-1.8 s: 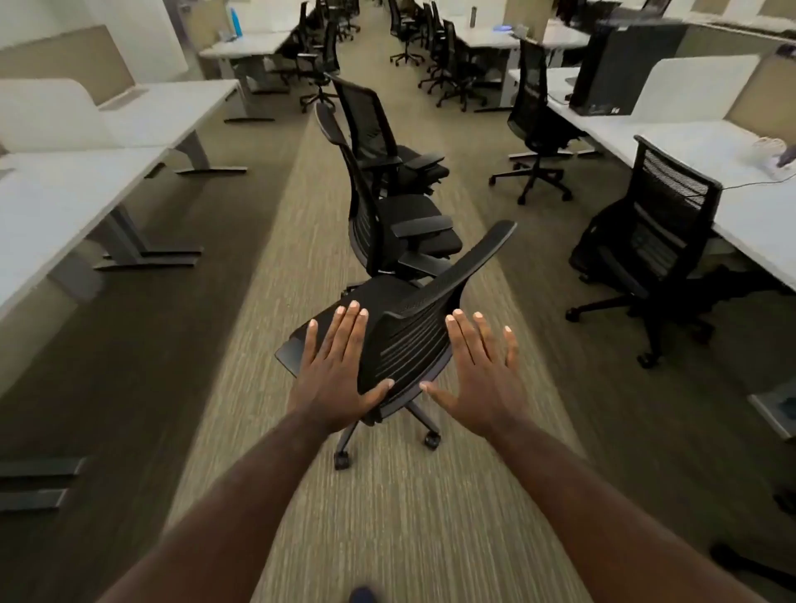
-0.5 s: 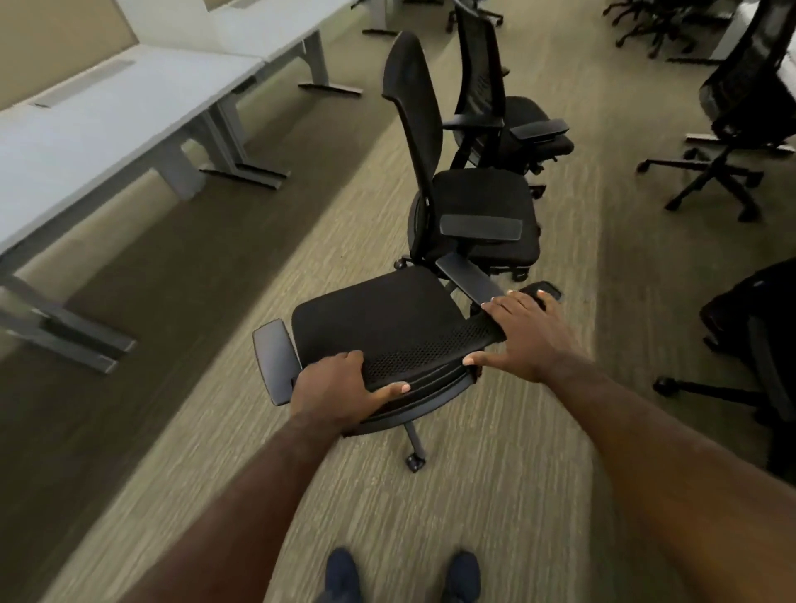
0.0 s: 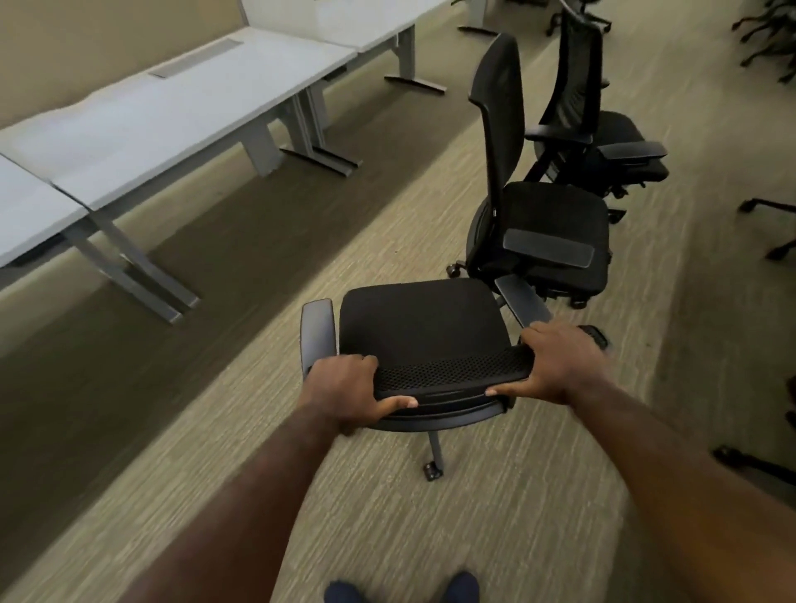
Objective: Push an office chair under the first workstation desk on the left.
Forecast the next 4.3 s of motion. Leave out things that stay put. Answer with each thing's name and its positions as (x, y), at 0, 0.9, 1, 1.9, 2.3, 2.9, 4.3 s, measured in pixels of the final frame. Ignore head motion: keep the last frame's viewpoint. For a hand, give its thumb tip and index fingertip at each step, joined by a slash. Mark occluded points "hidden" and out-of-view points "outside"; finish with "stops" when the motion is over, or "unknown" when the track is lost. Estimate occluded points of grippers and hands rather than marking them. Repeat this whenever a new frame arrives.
black mesh-back office chair: (429, 354) (291, 370) (268, 371) (130, 378) (134, 358) (147, 341) (203, 360)
left hand: (415, 401)/(370, 379) (258, 408)/(235, 387) (236, 410)/(216, 390) (82, 428)/(61, 423) (67, 422)/(44, 417) (87, 337)/(78, 355) (274, 299)/(243, 290)
right hand: (486, 390)/(525, 354) (333, 398)/(386, 360) (313, 396)/(365, 355) (154, 389)/(207, 340) (138, 366)/(185, 325) (179, 275)/(211, 276) (284, 303)/(297, 286)

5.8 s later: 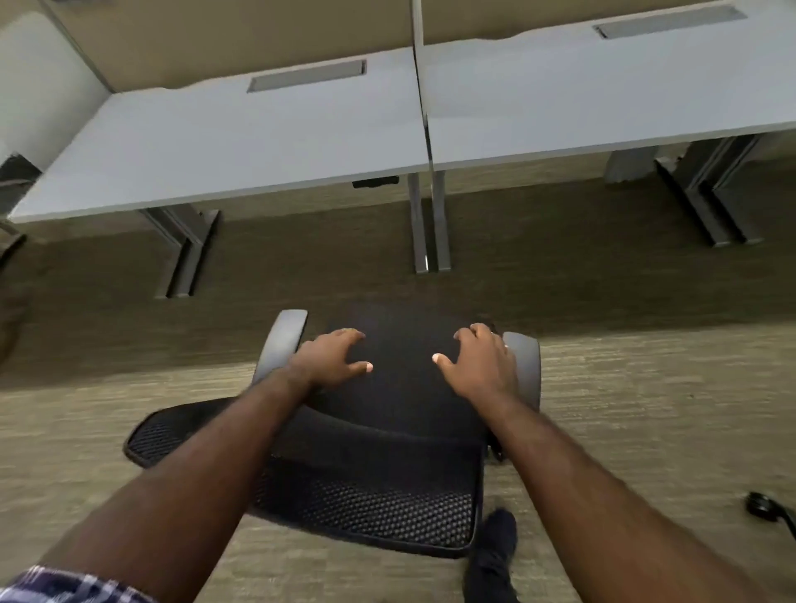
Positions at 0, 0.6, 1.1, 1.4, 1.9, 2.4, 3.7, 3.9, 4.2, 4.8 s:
black mesh-back office chair: (379, 429) (340, 449) (334, 429) (326, 391) (294, 337) (235, 309) (160, 268) (159, 267) (162, 268) (178, 266)
left hand: (370, 364)/(362, 333) (223, 503)/(232, 441) (220, 482)/(202, 437) (216, 430)/(197, 399) (164, 323)/(168, 336) (92, 296)/(88, 302) outside outside outside (38, 206)/(45, 192)
right hand: (436, 352)/(457, 336) (287, 569)/(372, 504) (299, 509)/(378, 467) (289, 444)/(362, 404) (270, 343)/(325, 314) (185, 297)/(238, 273) (36, 219)/(94, 211) (20, 216)/(82, 210) (7, 215)/(73, 212) (81, 218)/(139, 205)

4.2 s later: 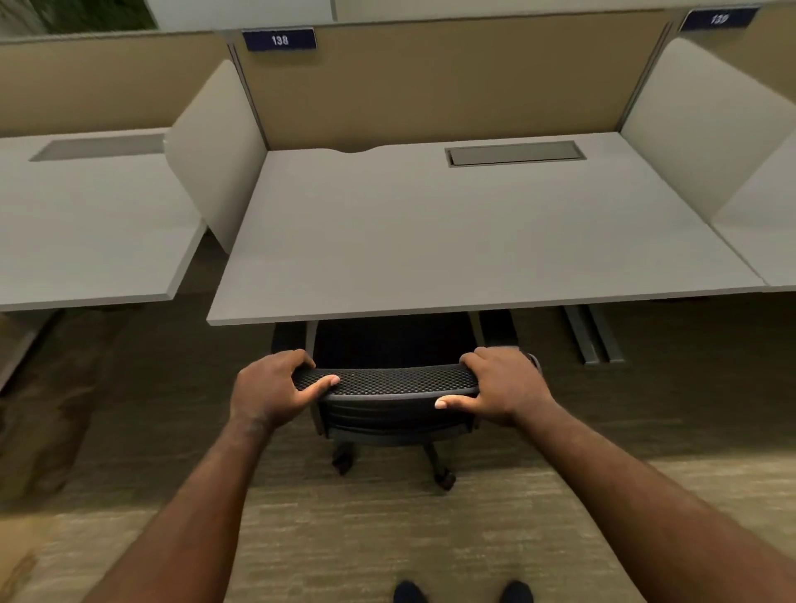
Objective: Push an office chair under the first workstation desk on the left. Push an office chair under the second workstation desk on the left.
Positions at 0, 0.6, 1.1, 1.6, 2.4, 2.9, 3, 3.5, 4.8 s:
black mesh-back office chair: (393, 385) (377, 366) stops
left hand: (333, 377)/(309, 372) (498, 391)/(470, 355) outside outside outside outside outside unknown
right hand: (436, 399)/(464, 372) (625, 432)/(630, 386) outside outside outside unknown

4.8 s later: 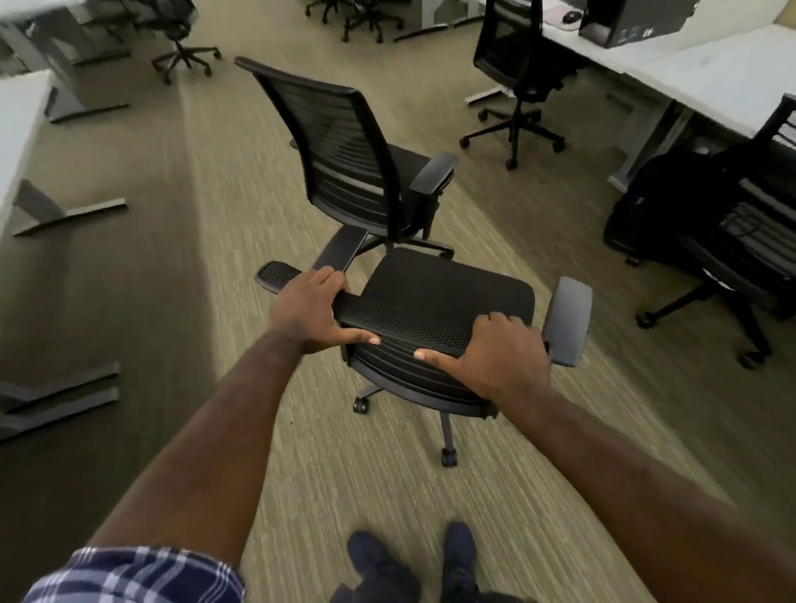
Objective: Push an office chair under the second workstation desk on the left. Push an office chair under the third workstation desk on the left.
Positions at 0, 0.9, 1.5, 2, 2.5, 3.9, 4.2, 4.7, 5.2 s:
black mesh-back office chair: (429, 329) (369, 450) (293, 554) outside outside outside outside outside outside
left hand: (377, 338)/(342, 300) (309, 601)/(240, 558) outside outside outside outside outside (123, 453)/(71, 430) (238, 280)/(214, 255)
right hand: (418, 351)/(481, 336) outside/(446, 519) outside/(354, 569) outside outside outside outside (181, 390)/(161, 339) (291, 240)/(293, 204)

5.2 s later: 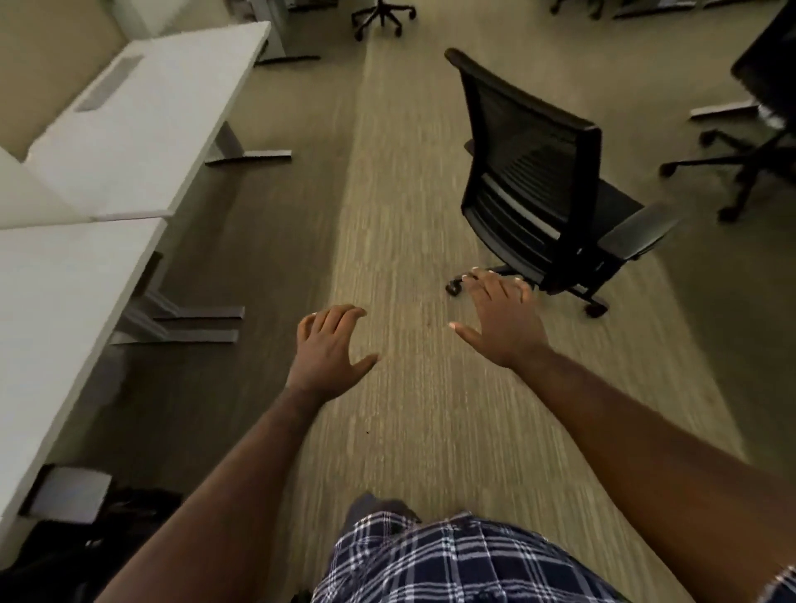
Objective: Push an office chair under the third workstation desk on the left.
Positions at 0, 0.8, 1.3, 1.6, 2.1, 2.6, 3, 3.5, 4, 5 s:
black mesh-back office chair: (547, 205) (547, 205) (540, 202) (539, 207) (538, 210) (517, 210) (487, 201) (431, 186) (371, 173) (300, 168)
left hand: (378, 355)/(362, 314) (436, 172)/(436, 135) (481, 117)/(487, 69) (496, 99)/(495, 78) (498, 111)/(484, 98) (493, 116)/(467, 110) (466, 114)/(438, 109) (409, 106)/(379, 104) (346, 89)/(318, 95) (304, 64)/(275, 80)
right hand: (452, 322)/(469, 274) (484, 173)/(509, 139) (525, 120)/(563, 102) (528, 107)/(570, 122) (536, 116)/(581, 139) (540, 115)/(582, 131) (513, 108)/(551, 118) (450, 92)/(484, 98) (380, 75)/(406, 74) (320, 44)/(324, 42)

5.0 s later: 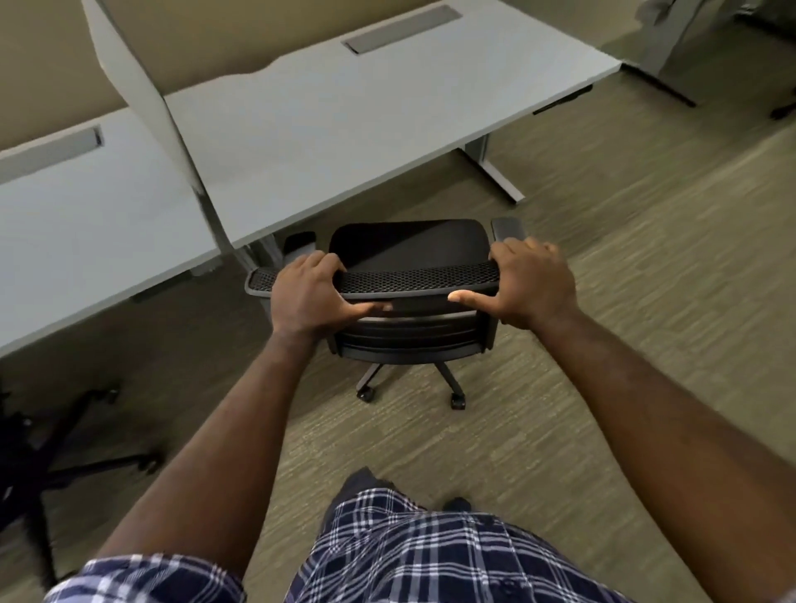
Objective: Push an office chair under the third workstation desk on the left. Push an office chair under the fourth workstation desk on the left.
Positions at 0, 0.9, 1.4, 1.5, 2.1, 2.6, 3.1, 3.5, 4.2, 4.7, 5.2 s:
black mesh-back office chair: (410, 296) (388, 263) (388, 257) (389, 255) (387, 261) (384, 259) (384, 259) (384, 259) hidden hidden hidden
left hand: (388, 302)/(343, 278) (400, 230)/(352, 226) (404, 219)/(355, 212) (407, 217)/(358, 211) (418, 217)/(371, 211) (322, 288)/(269, 286) (143, 581)/outside outside outside outside unknown
right hand: (452, 293)/(499, 265) (456, 210)/(480, 187) (459, 192)/(476, 171) (462, 189)/(476, 166) (471, 186)/(479, 164) (345, 263)/(339, 223) (156, 508)/(132, 472) outside outside outside outside

